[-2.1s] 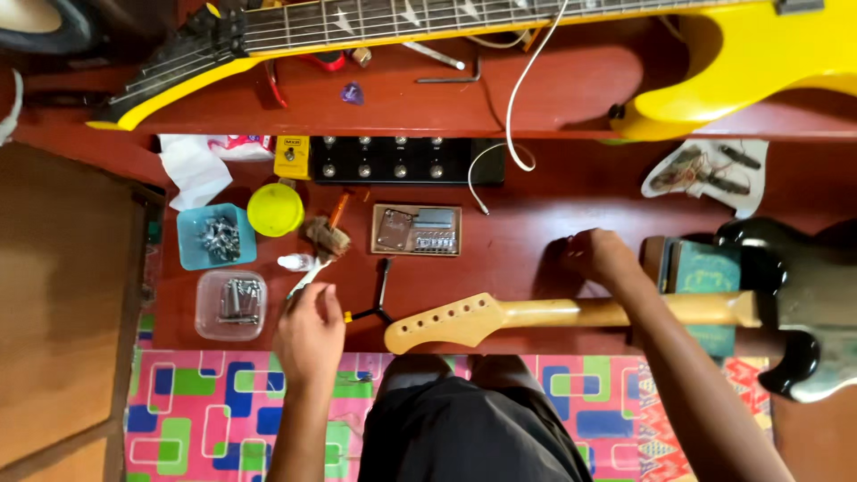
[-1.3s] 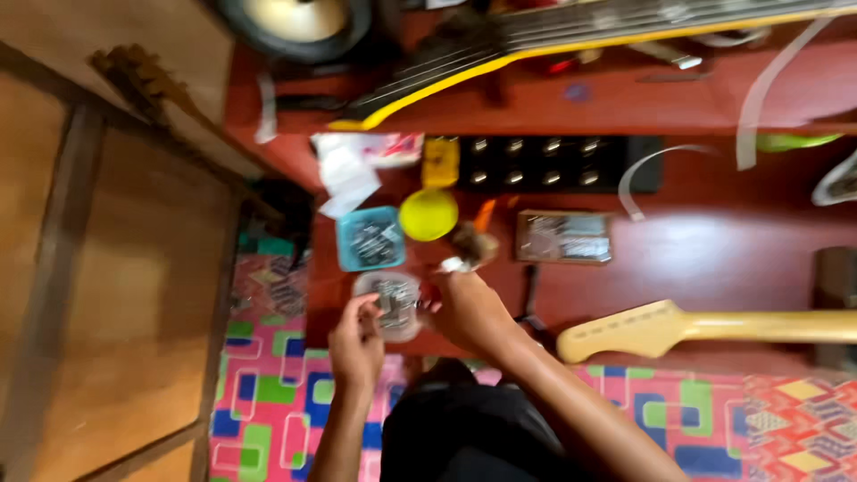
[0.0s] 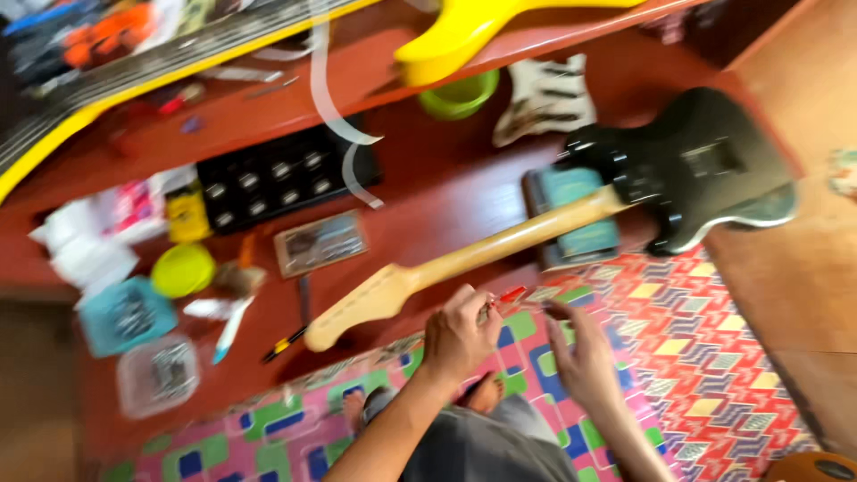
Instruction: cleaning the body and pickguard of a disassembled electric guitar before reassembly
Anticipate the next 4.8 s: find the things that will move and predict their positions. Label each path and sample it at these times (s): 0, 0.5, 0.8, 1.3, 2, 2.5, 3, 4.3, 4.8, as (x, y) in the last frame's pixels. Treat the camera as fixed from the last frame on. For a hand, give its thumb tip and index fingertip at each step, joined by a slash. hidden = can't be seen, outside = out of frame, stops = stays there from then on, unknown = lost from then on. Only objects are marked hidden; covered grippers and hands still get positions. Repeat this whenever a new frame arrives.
red-handled screwdriver: (506, 297) (534, 231) (530, 239) (534, 243) (518, 246) (479, 244) (457, 233) (428, 212) (423, 218)
wooden guitar neck: (469, 257) (452, 265) (442, 267) (458, 256) (451, 256) (420, 271) (408, 264) (380, 246) (375, 266)
sunburst guitar body: (696, 169) (699, 162) (702, 150) (730, 134) (735, 129) (717, 124) (715, 128) stops
left hand: (488, 310)/(482, 316) (528, 252)/(525, 212) (521, 248)/(516, 213) (530, 246)/(516, 209) (514, 246)/(499, 236) (505, 246)/(455, 264) (479, 236)/(437, 246) (444, 207)/(416, 224) (432, 218)/(411, 228)
right hand: (550, 322)/(547, 306) (675, 247)/(651, 225) (660, 231)/(659, 223) (693, 215)/(695, 206) (707, 198)/(707, 191) (690, 192)/(694, 182) stops

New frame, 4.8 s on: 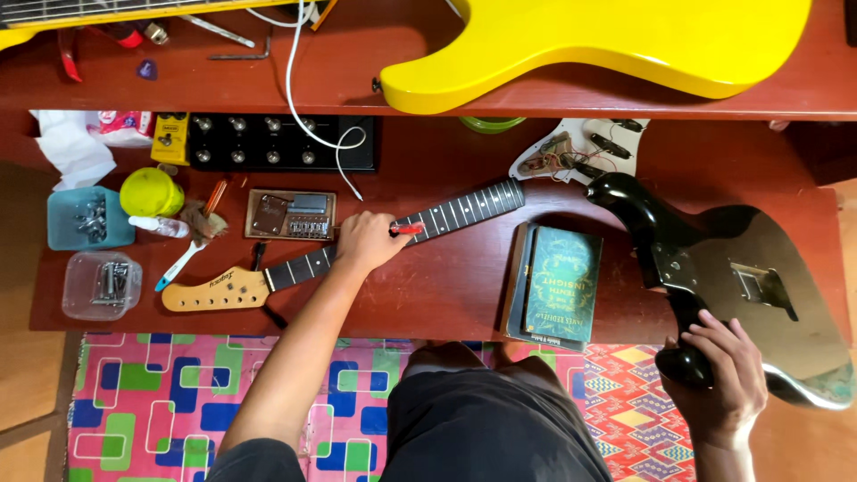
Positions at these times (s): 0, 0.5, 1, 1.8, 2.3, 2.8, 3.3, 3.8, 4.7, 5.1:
red-handled screwdriver: (404, 229) (414, 244) (655, 296) (524, 318) (557, 310) (571, 253) (509, 259) (500, 260) (501, 260) (493, 269)
sunburst guitar body: (737, 292) (750, 300) (743, 265) (641, 271) (661, 285) (659, 287) (643, 294) (644, 293) (616, 285) (625, 286)
stack of books with teal cover: (556, 285) (556, 285) (558, 275) (529, 279) (546, 279) (533, 280) (473, 286) (465, 286) stops
left hand: (412, 233)/(389, 234) (424, 222)/(411, 207) (687, 309)/(648, 248) (539, 327)/(522, 322) (578, 314)/(551, 296) (607, 310)/(544, 234) (544, 299)/(484, 243) (529, 290)/(475, 244) (537, 287)/(482, 242) (525, 288)/(483, 257)
right hand: (670, 336)/(684, 338) (789, 357)/(837, 369) outside (607, 208)/(596, 171) (628, 213)/(622, 202) (638, 215)/(628, 199) (613, 227)/(609, 212) (602, 228)/(602, 211) (554, 228)/(562, 202) (555, 232)/(560, 208)

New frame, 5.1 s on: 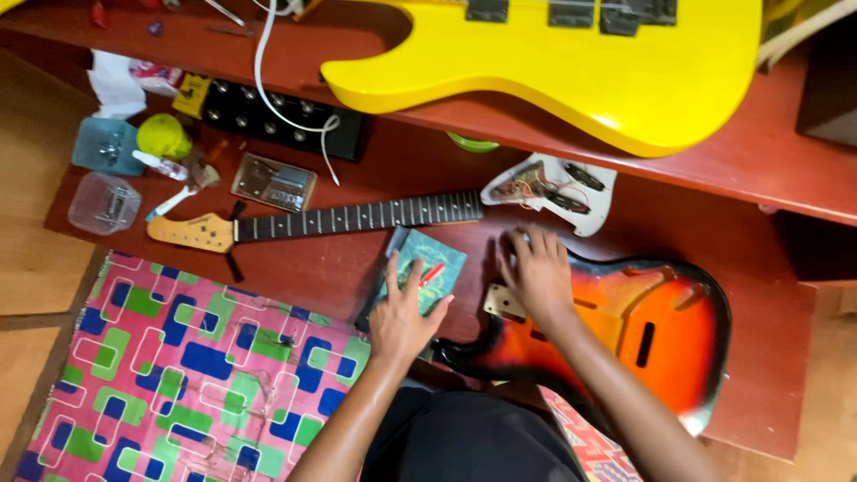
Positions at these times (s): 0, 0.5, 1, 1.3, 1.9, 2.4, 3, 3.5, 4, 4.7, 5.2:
red-handled screwdriver: (428, 276) (342, 266) (337, 264) stops
white brush with blue tip: (170, 202) (170, 202) (170, 202) (170, 202) (181, 203) (190, 205) (178, 176) (508, 359) (590, 350) (658, 297) (719, 304)
small white spray bottle: (161, 165) (161, 165) (161, 165) (161, 165) (161, 165) (158, 162) (115, 164) (400, 283) (496, 270) (513, 296) (534, 303)
brown cleaning rag: (202, 174) (202, 174) (202, 174) (202, 174) (202, 174) (203, 173) (181, 156) (424, 295) (502, 265) (518, 278) (513, 277)
left hand: (450, 300)/(420, 261) (318, 273)/(326, 258) (294, 266)/(306, 253) (183, 210)/(176, 186) (190, 202)/(193, 199) (158, 160)/(156, 152) (114, 169)/(128, 153) (402, 286)/(418, 286) (503, 278)/(507, 270) (523, 296)/(528, 271) (543, 305)/(540, 273)
right hand: (500, 257)/(510, 235) (333, 300)/(340, 269) (329, 273)/(334, 270) (269, 255)/(270, 235) (195, 204)/(195, 195) (196, 193)/(194, 193) (165, 182)/(160, 168) (493, 343)/(497, 336) (583, 350)/(569, 338) (650, 295)/(646, 292) (720, 302)/(709, 326)

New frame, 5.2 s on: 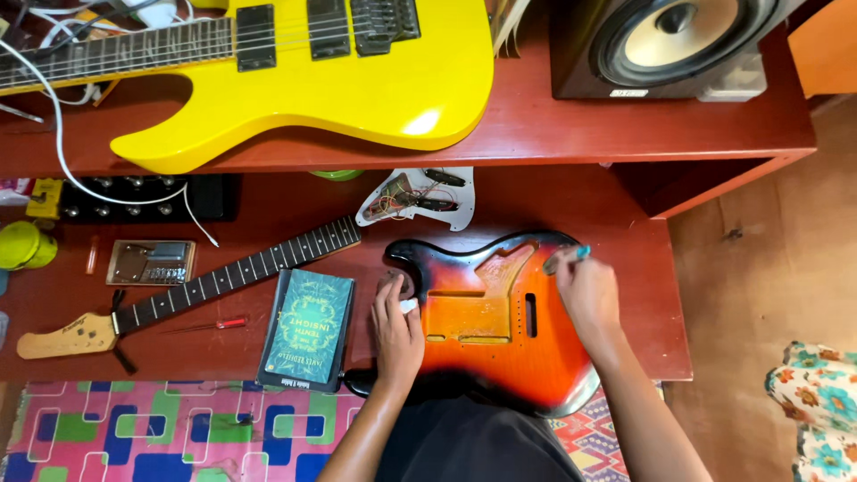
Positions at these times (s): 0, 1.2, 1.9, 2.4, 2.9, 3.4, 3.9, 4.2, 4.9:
white brush with blue tip: (565, 258) (540, 310) (492, 335) (452, 339) (445, 349) (467, 343) (516, 302) (476, 329) (415, 322)
small white spray bottle: (407, 305) (407, 306) (395, 311) (399, 312) (388, 311) (388, 305) (369, 310) (353, 320) (351, 331)
left hand: (412, 305)/(401, 276) (413, 307)/(403, 279) (406, 309)/(397, 301) (404, 322)/(406, 298) (393, 334)/(402, 311) (385, 332)/(397, 306) (368, 321)/(367, 295) (356, 329)/(350, 300) (350, 340)/(352, 313)
right hand: (561, 256)/(564, 280) (534, 317)/(531, 316) (483, 336)/(471, 336) (439, 343)/(435, 341) (429, 347)/(425, 337) (460, 340)/(455, 338) (519, 302)/(529, 331) (476, 329)/(463, 326) (403, 328)/(397, 324)

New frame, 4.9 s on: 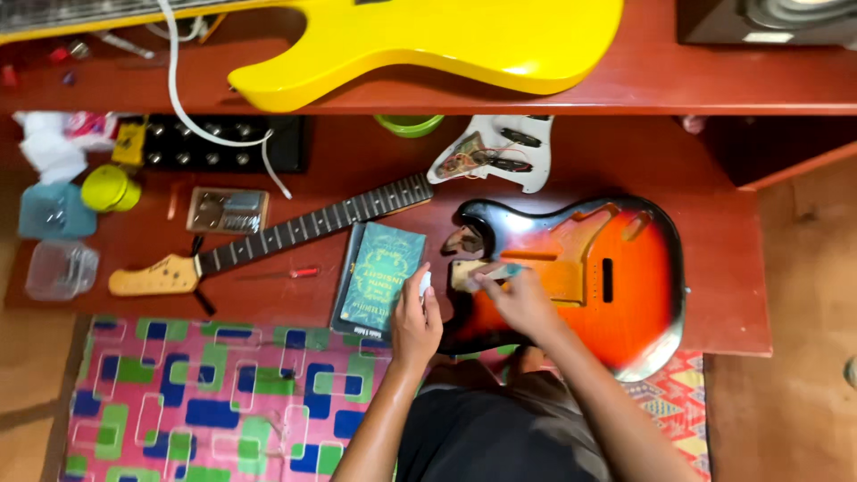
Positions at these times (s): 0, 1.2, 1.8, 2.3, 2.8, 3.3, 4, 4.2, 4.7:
sunburst guitar body: (565, 281) (565, 281) (565, 281) (565, 281) (565, 281) (565, 281) (552, 281) stops
white brush with blue tip: (493, 274) (625, 289) (512, 273) (468, 280) (401, 241) (384, 227) stops
small white spray bottle: (424, 283) (485, 278) (458, 275) (396, 268) (353, 268) hidden hidden hidden hidden
brown cleaning rag: (463, 242) (463, 242) (463, 242) (463, 242) (463, 242) (456, 234) (637, 314) (664, 312) (731, 316)
left hand: (428, 290)/(429, 264) (486, 287)/(489, 259) (460, 287)/(453, 253) (394, 280)/(396, 250) (347, 281)/(347, 249) (404, 292)/(416, 263) (511, 299)/(519, 273) (543, 295)/(548, 268) (631, 239)/(634, 216)
right hand: (478, 280)/(472, 276) (613, 295)/(602, 295) (522, 282)/(501, 267) (472, 289)/(460, 282) (383, 243)/(392, 242) (466, 240)/(474, 239) (662, 297)/(668, 294) (690, 288)/(691, 286) (756, 287)/(760, 286)

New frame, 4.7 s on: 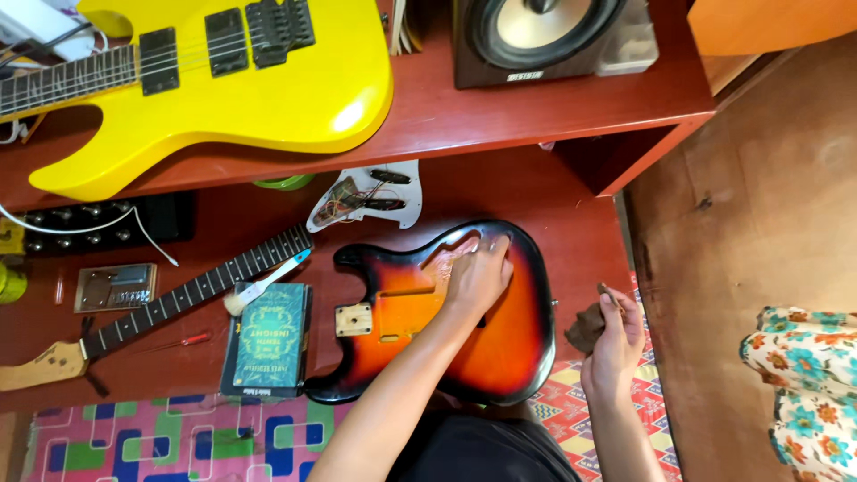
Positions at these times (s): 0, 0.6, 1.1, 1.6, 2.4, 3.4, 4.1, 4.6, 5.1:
small white spray bottle: hidden hidden (343, 324) (305, 332) (300, 342) (358, 338) (369, 314) stops
brown cleaning rag: (588, 328) (524, 323) (421, 303) (411, 328) (383, 325) (437, 321) (474, 248) (477, 240) (503, 227)
left hand: (503, 262)/(504, 240) (446, 326)/(446, 300) (344, 335)/(346, 310) (305, 345)/(313, 319) (298, 351)/(309, 327) (357, 344)/(362, 313) (393, 323)/(386, 296) stops
right hand: (606, 297)/(610, 295) (525, 301)/(529, 290) (406, 314)/(414, 306) (385, 333)/(388, 319) (393, 349)/(390, 339) (432, 322)/(440, 315) (462, 260)/(469, 261) (462, 261)/(464, 249) (507, 233)/(510, 231)

